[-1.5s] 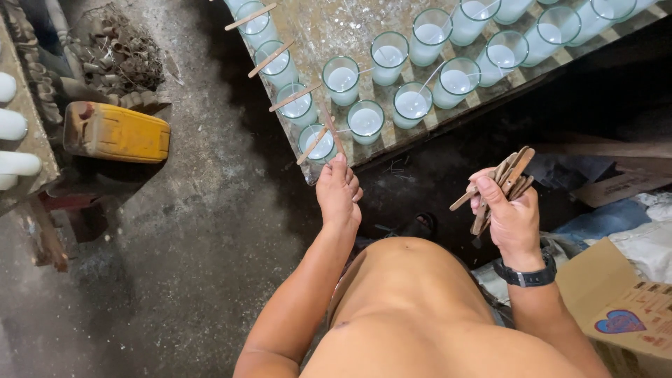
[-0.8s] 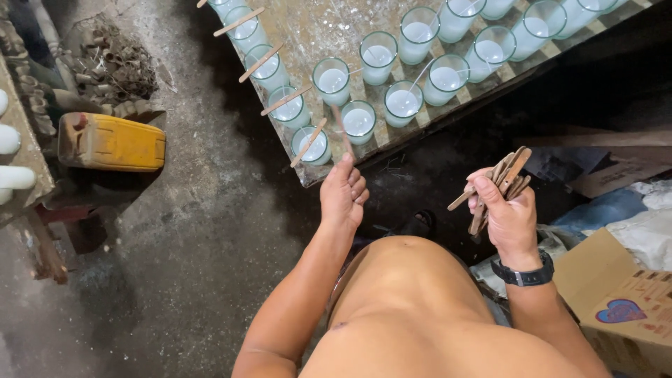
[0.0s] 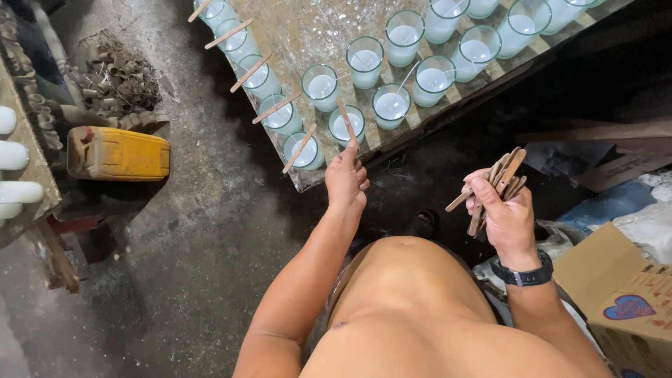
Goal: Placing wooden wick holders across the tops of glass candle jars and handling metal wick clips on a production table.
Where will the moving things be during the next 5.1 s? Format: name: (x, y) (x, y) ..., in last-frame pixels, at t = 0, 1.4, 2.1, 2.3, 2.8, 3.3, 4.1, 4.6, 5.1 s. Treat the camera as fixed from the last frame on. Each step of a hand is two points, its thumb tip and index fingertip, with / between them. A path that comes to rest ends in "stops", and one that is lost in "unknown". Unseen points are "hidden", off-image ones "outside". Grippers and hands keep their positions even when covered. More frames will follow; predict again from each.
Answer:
bundle of wooden wick holders: (497, 187) (555, 171) (573, 130) (543, 106) hidden hidden outside outside outside
flat wooden wick holder: hidden (502, 178) (516, 127) (473, 102) hidden hidden (543, 21) (355, 41) (353, 64)
left hand: (354, 140)/(351, 154) (486, 191)/(479, 190) (502, 132)/(492, 142) (467, 116)/(460, 119) (413, 113)/(428, 104) (530, 42)/(528, 62) (521, 27)/(517, 32) (340, 59)/(340, 59) (344, 80)/(341, 87)
right hand: (472, 177)/(468, 177) (529, 164)/(520, 163) (541, 122)/(526, 127) (509, 96)/(497, 106) (464, 89)/(458, 95) (587, 79)/(581, 78) outside outside outside

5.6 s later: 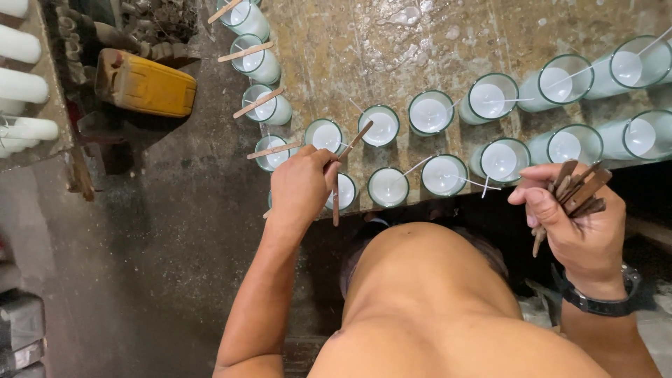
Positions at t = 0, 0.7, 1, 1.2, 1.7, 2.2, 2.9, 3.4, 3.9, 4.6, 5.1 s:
bundle of wooden wick holders: (570, 195) (564, 194) (568, 192) (568, 182) (548, 176) (543, 182) (541, 196) (609, 216) outside outside outside
flat wooden wick holder: (354, 142) (325, 137) stops
flat wooden wick holder: hidden hidden hidden hidden hidden (489, 207) (481, 218) (548, 229) (631, 253) outside (668, 271)
left hand: (336, 165)/(334, 166) (315, 159)/(313, 160) (318, 156)/(307, 154) (325, 159)/(322, 150) (433, 219)/(422, 204) (470, 224)/(467, 228) (453, 209)/(452, 198) (523, 233)/(521, 226) (613, 245)/(608, 244) outside (633, 280)/(602, 275)
right hand: (532, 186)/(527, 176) (526, 185)/(521, 174) (529, 185)/(524, 174) (541, 176)/(535, 168) (515, 165)/(515, 152) (511, 173)/(506, 168) (502, 194)/(502, 187) (573, 211)/(567, 209) (655, 243)/(654, 240) outside outside

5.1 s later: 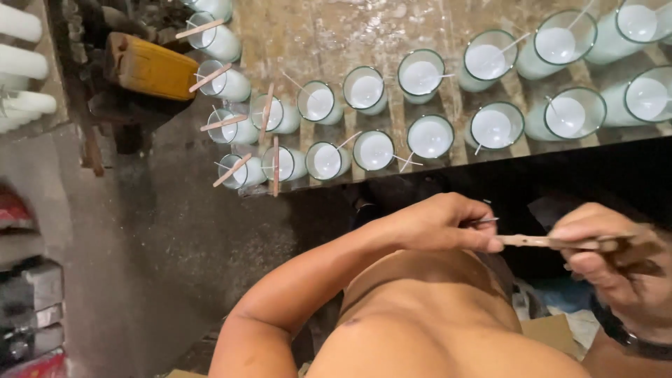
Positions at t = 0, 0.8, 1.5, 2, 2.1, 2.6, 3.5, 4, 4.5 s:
bundle of wooden wick holders: (620, 252) (511, 230) (606, 198) (594, 197) (595, 195) (598, 192) (597, 191) (601, 192) (613, 197)
flat wooden wick holder: (536, 242) (477, 220) (355, 124) (285, 69) (285, 68) (283, 67) (317, 95) (319, 98) (314, 102)
left hand: (499, 248)/(479, 244) (462, 213)/(452, 210) (287, 107)/(277, 113) (279, 95)/(265, 103) (279, 95)/(265, 103) (276, 93)/(268, 109) (310, 119)/(294, 125) (312, 114)/(302, 115) (396, 164)/(386, 160)
right hand: (575, 254)/(559, 238) (498, 237)/(495, 226) (573, 206)/(565, 204) (567, 205)/(558, 199) (566, 204)/(559, 198) (569, 200)/(560, 193) (566, 200)/(560, 193) (569, 199)/(564, 200) (629, 164)/(598, 180)

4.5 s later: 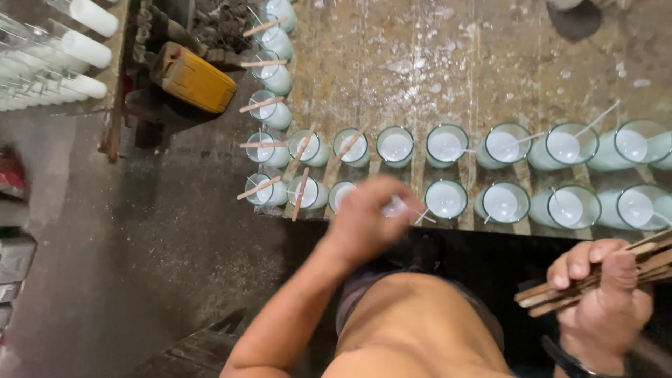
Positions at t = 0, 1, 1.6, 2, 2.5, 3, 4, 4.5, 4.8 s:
bundle of wooden wick holders: (604, 277) (402, 273) (377, 265) (387, 250) (413, 250) (431, 243) (353, 225) stops
flat wooden wick holder: hidden (364, 284) (319, 278) (335, 261) (359, 252) (318, 200) (322, 199) stops
left hand: (424, 211)/(415, 206) (349, 286)/(342, 289) (274, 291)/(278, 300) (309, 282)/(307, 278) (341, 261)/(339, 251) (308, 222)/(301, 220) (313, 216)/(305, 215) stops
right hand: (619, 252)/(592, 261) (380, 263)/(386, 273) (359, 273)/(363, 268) (367, 249)/(363, 241) (388, 248)/(381, 239) (406, 242)/(399, 223) (332, 217)/(333, 192) (333, 221)/(330, 195) (335, 222)/(332, 194)

